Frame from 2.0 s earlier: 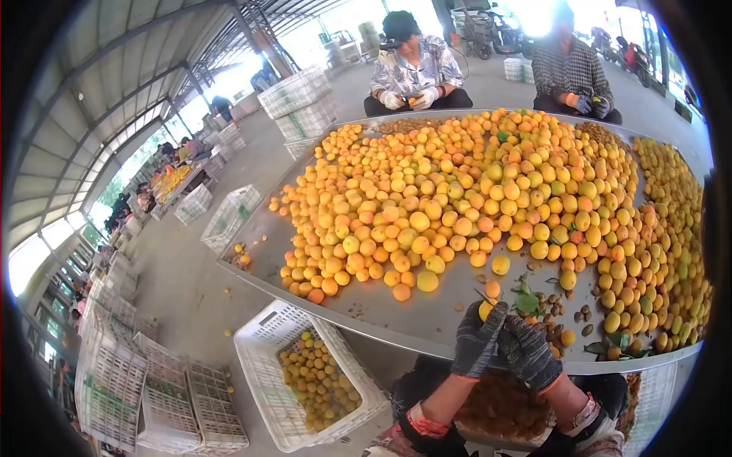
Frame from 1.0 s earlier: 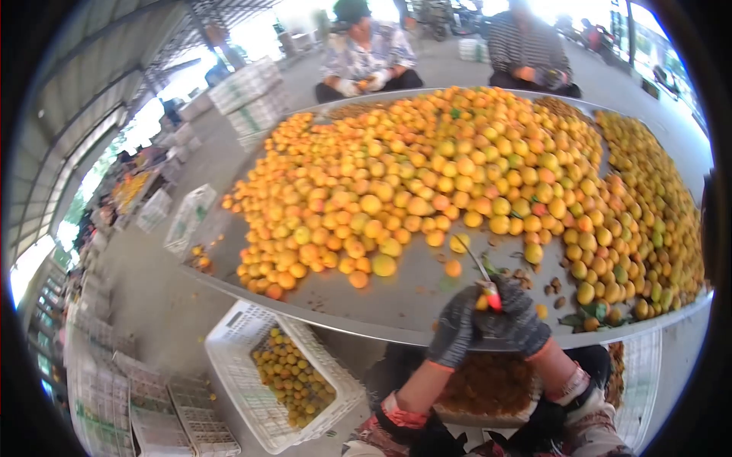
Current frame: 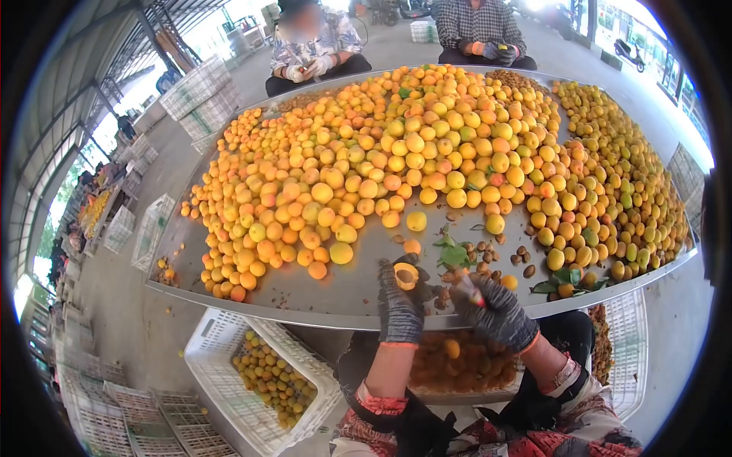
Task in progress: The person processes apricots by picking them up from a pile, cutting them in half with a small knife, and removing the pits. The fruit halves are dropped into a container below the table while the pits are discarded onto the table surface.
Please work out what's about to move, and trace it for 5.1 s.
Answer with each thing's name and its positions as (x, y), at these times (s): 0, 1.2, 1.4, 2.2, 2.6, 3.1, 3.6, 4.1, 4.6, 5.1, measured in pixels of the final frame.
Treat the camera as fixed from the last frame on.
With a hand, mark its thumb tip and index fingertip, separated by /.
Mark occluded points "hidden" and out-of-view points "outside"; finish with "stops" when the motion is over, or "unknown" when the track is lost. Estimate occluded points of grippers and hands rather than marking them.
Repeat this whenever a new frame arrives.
small curved knife with red handle: (467, 286) (469, 223) (471, 234) (463, 252) (464, 258) (463, 252) (427, 210) (443, 183) (435, 198) (435, 252)
yellow-orange apricot: (405, 275) (417, 275) (419, 275) (425, 277) (444, 287) hidden hidden hidden hidden hidden
orange apricot: hidden hidden hidden hidden hidden hidden hidden hidden (416, 209) (387, 258)
left hand: (381, 262)/(409, 258) (429, 263)/(438, 265) (403, 256)/(427, 255) (406, 257)/(429, 260) (434, 268)/(437, 266) (475, 332)/(473, 308) (466, 317)/(464, 298) (446, 293)/(445, 277) (403, 264)/(406, 255) (386, 267)/(382, 248)
right hand: (458, 307)/(464, 281) (436, 246)/(433, 231) (445, 235)/(439, 222) (450, 269)/(446, 257) (453, 281)/(449, 266) (453, 271)/(451, 261) (424, 224)/(427, 213) (447, 191)/(442, 169) (422, 223)/(425, 204) (437, 272)/(434, 246)

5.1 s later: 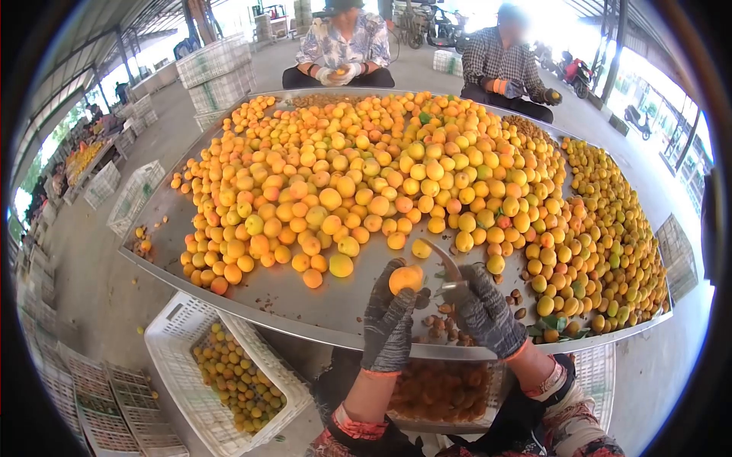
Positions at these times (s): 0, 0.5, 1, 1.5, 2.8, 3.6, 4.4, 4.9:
small curved knife with red handle: (454, 283) (444, 297) (442, 291) (436, 296) (438, 297) (476, 299) (490, 286) (503, 278)
orange apricot: (405, 281) (418, 288) (426, 291) (422, 289) (433, 297) (459, 311) (467, 305) (481, 289)
orange apricot half: hidden hidden hidden hidden hidden hidden (456, 350) (472, 324)
left hand: (406, 291)/(398, 270) (416, 294)/(413, 275) (432, 298)/(427, 281) (413, 292)/(416, 284) (437, 301)/(436, 298) (447, 314)/(448, 304) (456, 369)/(454, 338) (449, 327)/(446, 304)
right hand: (454, 303)/(452, 277) (450, 323)/(449, 303) (451, 328)/(447, 300) (442, 330)/(440, 302) (451, 329)/(440, 315) (452, 336)/(453, 302) (485, 304)/(472, 286) (494, 289)/(487, 279)

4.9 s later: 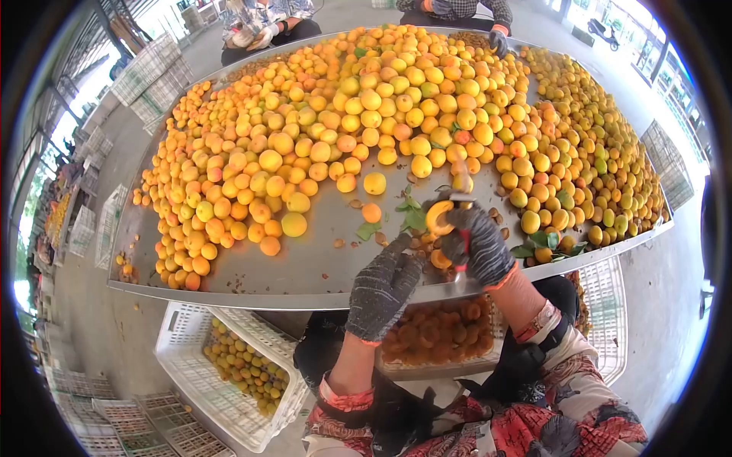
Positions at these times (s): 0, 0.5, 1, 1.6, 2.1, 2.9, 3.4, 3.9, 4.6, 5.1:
small curved knife with red handle: (462, 200) (581, 239) (636, 310) (622, 321) (570, 312) (595, 258) (587, 260) (576, 222) (486, 215) (465, 218)
orange apricot: (439, 217) (555, 251) (617, 315) (604, 329) (540, 328) (493, 305) (496, 308) (483, 274) (456, 247) (436, 229)
orange apricot half: (440, 259) (457, 258) (467, 258) hidden hidden hidden hidden hidden hidden hidden
left hand: (414, 267)/(405, 241) (464, 270)/(451, 245) (461, 258)/(447, 250) (511, 338)/(516, 322) (528, 345)/(522, 306) (505, 298)/(495, 284) (493, 298)/(496, 287) (483, 278)/(476, 255) (462, 215)/(459, 211) (420, 213)/(439, 216)
right hand: (453, 214)/(445, 204) (573, 251)/(562, 228) (627, 322)/(620, 297) (612, 339)/(609, 317) (567, 328)/(553, 314) (592, 250)/(579, 236) (582, 258)/(571, 241) (571, 216)/(564, 202) (466, 214)/(470, 197) (466, 240)/(461, 215)

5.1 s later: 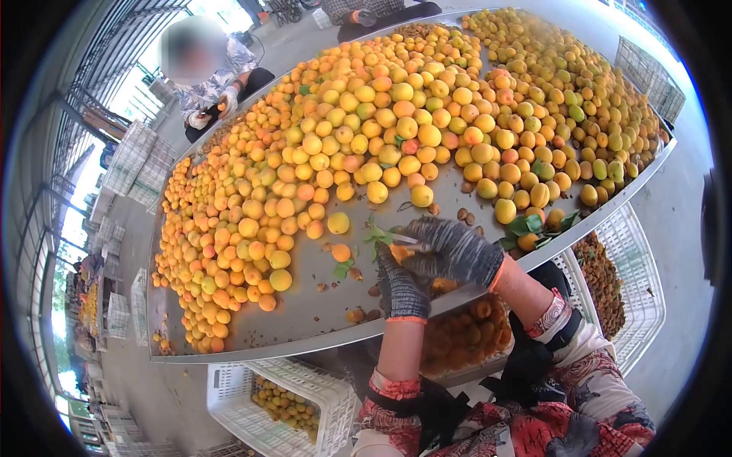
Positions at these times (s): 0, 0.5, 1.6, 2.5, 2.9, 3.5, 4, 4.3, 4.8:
small curved knife with red handle: (409, 242) (417, 258) hidden (491, 288) (474, 310) (469, 343) stops
yellow apricot: hidden hidden hidden (415, 321) (408, 320) (426, 329) (427, 339) (431, 340) (439, 340)
left hand: (377, 244)/(402, 238) (382, 240)/(413, 234) (491, 335)/(493, 317) (397, 336)/(407, 300) (402, 339)/(403, 298) (428, 352)/(410, 308) (437, 361)/(410, 313) (442, 363)/(415, 314) (452, 359)/(432, 320)
right hand: (416, 264)/(405, 241) (425, 272)/(411, 248) (526, 204)/(537, 182) (481, 322)/(473, 276) (484, 340)/(479, 314) (481, 372)/(472, 340) (474, 372)/(466, 346) (477, 373)/(466, 350) (478, 366)/(472, 350)

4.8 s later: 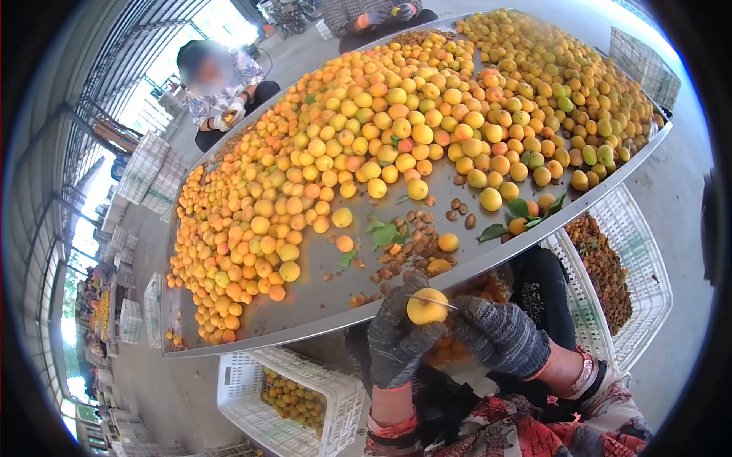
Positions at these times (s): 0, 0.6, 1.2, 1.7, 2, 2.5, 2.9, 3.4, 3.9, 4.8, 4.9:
small curved knife with red handle: (452, 307) (447, 292) (457, 275) (451, 273) (442, 275) (440, 277) (443, 271) (442, 272) (440, 281) (437, 289) (436, 290)
yellow apricot: (427, 307) (424, 290) (433, 279) (427, 273) (422, 273) (415, 272) (424, 272) (425, 267) (424, 274) (412, 277) (413, 279)
left hand: (439, 325)/(419, 290) (417, 309)/(399, 288) (428, 293)/(420, 267) (424, 288)/(420, 272) (420, 288)/(411, 271) (416, 282)/(413, 266) (413, 282)/(415, 270) (412, 275)/(416, 263) (423, 276)/(416, 266) (422, 280)/(414, 266) (425, 282)/(416, 267)
right hand: (465, 333)/(455, 314) (461, 322)/(450, 291) (472, 311)/(459, 283) (464, 307)/(456, 280) (457, 311)/(448, 287) (458, 316)/(445, 286) (457, 313)/(451, 279) (457, 303)/(449, 273) (457, 312)/(444, 292) (461, 295)/(450, 273) (461, 296)/(448, 274)

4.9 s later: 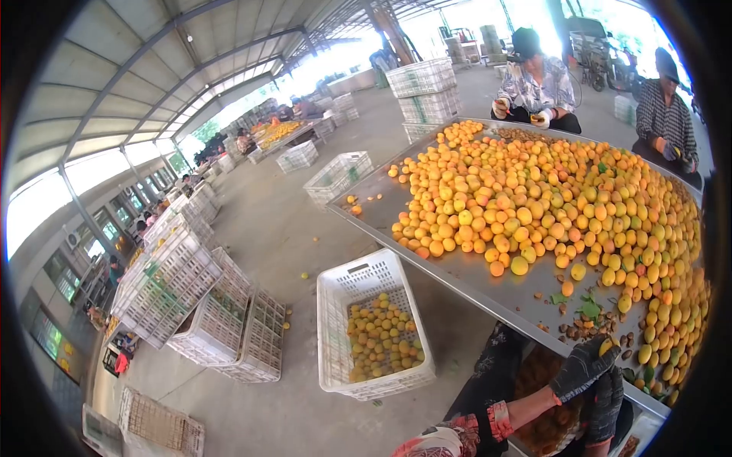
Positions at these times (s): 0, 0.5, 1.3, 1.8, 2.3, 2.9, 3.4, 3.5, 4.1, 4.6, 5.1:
small curved knife with red handle: (605, 365) (601, 367) (614, 366) (609, 385) (634, 387) (651, 373) (664, 377) (662, 380) (668, 341) (619, 355) (655, 318)
yellow apricot: (606, 346) (593, 340) (598, 374) (595, 370) (586, 360) (585, 361) (602, 375) (602, 376) (602, 369) stops
left hand: (612, 353)/(611, 342) (592, 338)/(594, 332) (588, 377)/(593, 365) (588, 362)/(592, 362) (581, 346)/(591, 351) (587, 343)/(593, 346) (615, 390)/(609, 359) (611, 391)/(610, 358) (605, 374)/(603, 354) (607, 367)/(603, 355) (608, 369)/(606, 354)
right hand: (604, 384)/(608, 366) (594, 396)/(600, 382) (592, 384)/(610, 350) (588, 390)/(617, 362) (618, 390)/(622, 379) (645, 366)/(645, 354) (644, 358)/(657, 352) (651, 364)/(659, 355) (666, 337)/(664, 326) (616, 349)/(626, 329) (648, 322)/(644, 309)

